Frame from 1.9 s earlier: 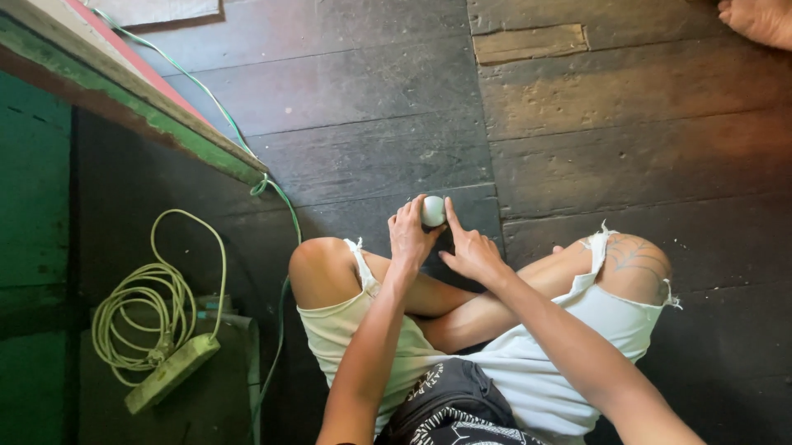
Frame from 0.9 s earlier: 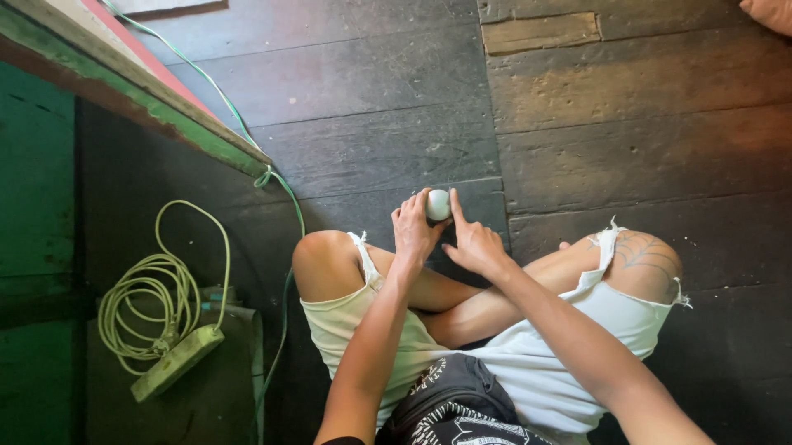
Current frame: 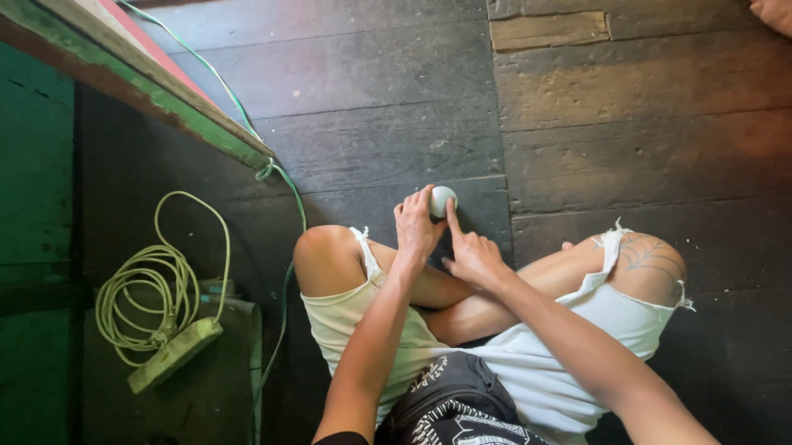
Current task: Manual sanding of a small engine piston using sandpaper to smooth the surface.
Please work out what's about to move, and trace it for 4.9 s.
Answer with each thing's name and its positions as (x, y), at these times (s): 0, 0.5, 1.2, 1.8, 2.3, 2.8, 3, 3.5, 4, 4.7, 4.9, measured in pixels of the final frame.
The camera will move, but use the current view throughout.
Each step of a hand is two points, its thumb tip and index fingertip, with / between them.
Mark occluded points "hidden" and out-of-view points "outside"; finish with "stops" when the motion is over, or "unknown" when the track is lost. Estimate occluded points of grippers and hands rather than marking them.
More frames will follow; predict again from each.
right hand: (446, 264)/(451, 202) (447, 252)/(454, 193) (447, 259)/(455, 197) (446, 260)/(457, 198) (446, 254)/(462, 193) (446, 256)/(460, 195) (448, 262)/(458, 201) (447, 255)/(461, 196) (450, 260)/(451, 200) (459, 238)/(451, 192) (454, 247)/(442, 201)

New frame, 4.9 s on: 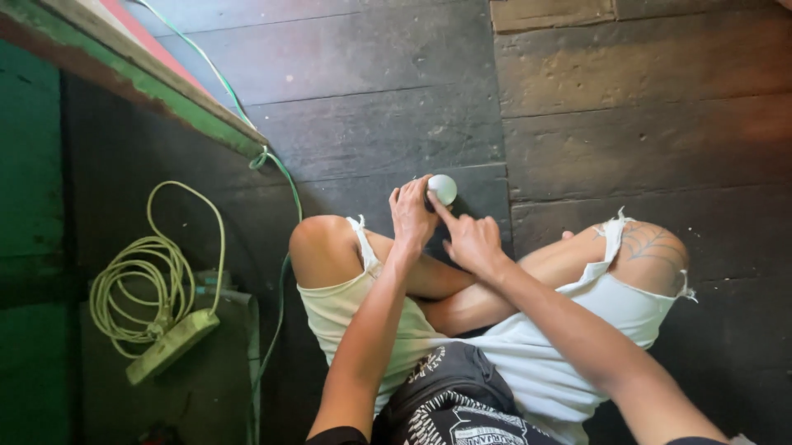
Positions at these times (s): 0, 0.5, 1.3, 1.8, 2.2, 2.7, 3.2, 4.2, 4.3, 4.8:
left hand: (443, 210)/(431, 175) (445, 211)/(432, 175) (427, 229)/(418, 185) unknown
right hand: (447, 239)/(435, 192) (445, 241)/(435, 194) (456, 231)/(453, 180) (457, 229)/(456, 176) (457, 229)/(457, 176) (459, 230)/(460, 175) (458, 232)/(461, 179) (463, 230)/(463, 179) (461, 234)/(463, 180) (454, 228)/(465, 171)

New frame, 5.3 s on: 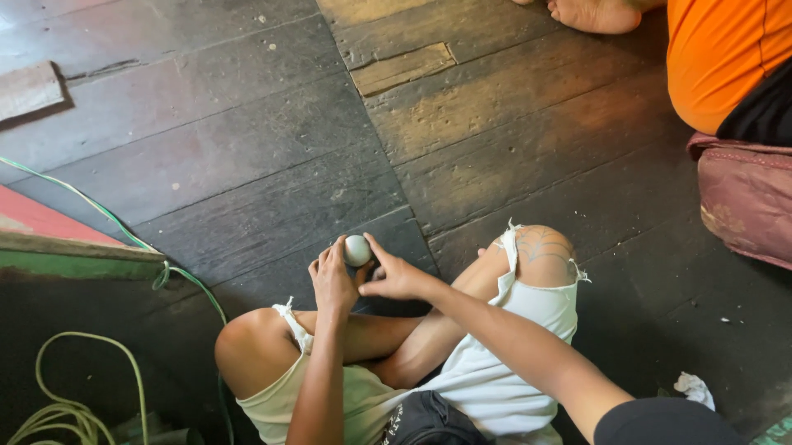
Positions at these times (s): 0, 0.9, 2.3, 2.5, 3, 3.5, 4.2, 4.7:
small silver engine piston: (358, 251) (351, 252) (345, 253) stops
left hand: (369, 269)/(345, 237) (360, 273)/(338, 239) (360, 268)/(333, 239) stops
right hand: (366, 293)/(368, 238) (362, 289)/(363, 239) (370, 302)/(353, 242) (367, 297)/(350, 240) (368, 299)/(350, 242) (365, 294)/(348, 238) stops

